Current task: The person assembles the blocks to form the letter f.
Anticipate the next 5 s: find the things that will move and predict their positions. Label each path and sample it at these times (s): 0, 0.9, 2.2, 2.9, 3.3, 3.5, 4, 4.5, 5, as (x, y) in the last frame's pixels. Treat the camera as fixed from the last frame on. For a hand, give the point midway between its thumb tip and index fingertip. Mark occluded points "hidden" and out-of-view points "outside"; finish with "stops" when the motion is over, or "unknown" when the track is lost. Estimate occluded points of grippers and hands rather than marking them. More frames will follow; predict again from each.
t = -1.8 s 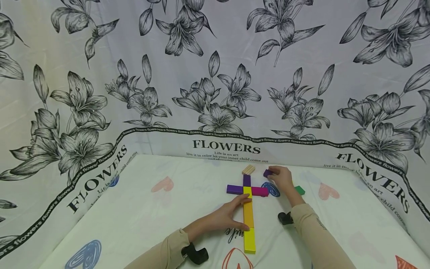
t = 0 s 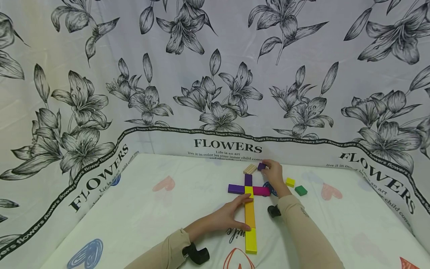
right hand: (259, 166) (259, 167) (259, 167) (263, 164) (266, 168) (270, 170) (281, 177) (290, 183) (291, 185)

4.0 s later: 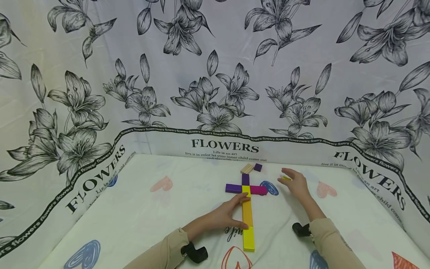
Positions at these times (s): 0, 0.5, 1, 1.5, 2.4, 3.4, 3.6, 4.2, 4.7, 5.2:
small yellow square block: (286, 179) (286, 179) (286, 181) (286, 181) (283, 176) (273, 172) (271, 172) (266, 170) stops
right hand: (277, 175) (286, 181) (287, 183) (286, 181) (283, 175) (272, 171) (270, 170) (266, 168) stops

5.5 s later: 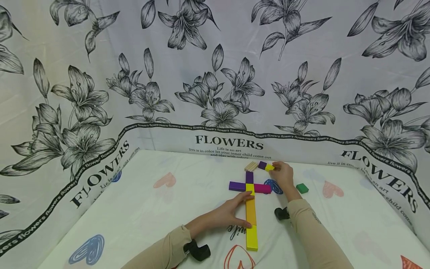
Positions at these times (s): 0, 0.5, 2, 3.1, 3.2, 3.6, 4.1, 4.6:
small green square block: (302, 188) (302, 188) (302, 188) (301, 185) (299, 184) (287, 177) (279, 176) (277, 174)
right hand: (268, 168) (271, 165) (299, 188) (299, 186) (298, 184) (284, 178) (277, 176) (274, 175)

